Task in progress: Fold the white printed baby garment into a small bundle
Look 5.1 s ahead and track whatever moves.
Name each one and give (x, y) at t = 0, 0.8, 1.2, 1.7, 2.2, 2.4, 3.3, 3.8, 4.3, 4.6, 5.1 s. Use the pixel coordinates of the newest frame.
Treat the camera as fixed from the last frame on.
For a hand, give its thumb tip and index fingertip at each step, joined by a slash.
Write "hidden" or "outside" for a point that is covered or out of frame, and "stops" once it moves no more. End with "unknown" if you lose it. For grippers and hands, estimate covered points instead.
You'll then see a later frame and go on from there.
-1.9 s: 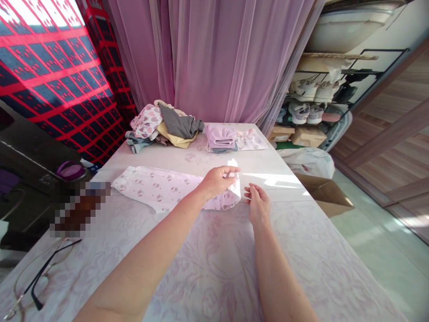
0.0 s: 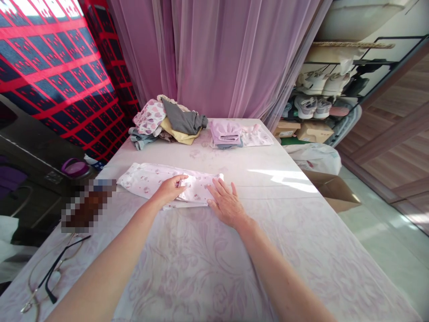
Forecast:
white printed baby pants: (166, 180) (173, 185) (172, 187) (173, 186) (173, 186) (172, 186) stops
left hand: (186, 188)/(188, 178) (219, 194)/(216, 182) (220, 197)/(215, 182) (220, 197)/(221, 186) (223, 206)/(225, 195) (223, 206)/(226, 195) (227, 211)/(227, 193) (225, 209)/(225, 190) (218, 201)/(218, 203) (219, 201)/(218, 202) (215, 197)/(216, 200)
right hand: (210, 200)/(207, 187) (222, 175)/(215, 170) (214, 177)/(213, 174) (224, 173)/(224, 173) (220, 181)/(218, 175) (223, 184)/(220, 180) (221, 177)/(220, 175) (225, 182)/(219, 175) (225, 203)/(225, 202) (224, 202)/(224, 201) (223, 200)/(224, 199)

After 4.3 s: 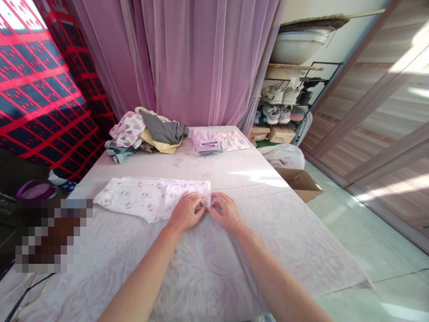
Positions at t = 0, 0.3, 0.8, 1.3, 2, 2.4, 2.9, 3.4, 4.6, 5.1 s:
white printed baby pants: (154, 197) (154, 197) (153, 197) (153, 197) (154, 198) (156, 197) (157, 197) (155, 197) (136, 197) (135, 196)
left hand: (204, 207)/(204, 208) (205, 206)/(204, 207) (201, 203)/(202, 206) (201, 208)/(203, 208) (214, 201)/(211, 188) (218, 199)/(214, 188) (211, 201)/(211, 192) (209, 195)/(205, 196) (109, 196)/(109, 193) (113, 198)/(107, 199)
right hand: (211, 208)/(211, 206) (210, 207)/(210, 206) (209, 205)/(210, 204) (215, 209)/(209, 203) (228, 203)/(220, 199) (231, 200)/(224, 196) (232, 197)/(225, 195) (231, 198)/(225, 196) (228, 202)/(224, 200) (227, 202)/(223, 200)

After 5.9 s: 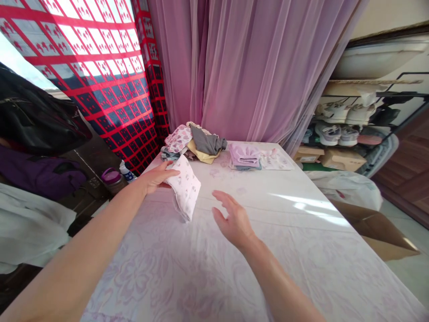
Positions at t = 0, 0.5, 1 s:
white printed baby pants: (185, 187) (203, 202) (217, 210)
left hand: (181, 172)/(177, 163) (200, 160)/(197, 149) (198, 205)/(194, 198)
right hand: (217, 209)/(212, 195) (210, 185)/(209, 177) unknown

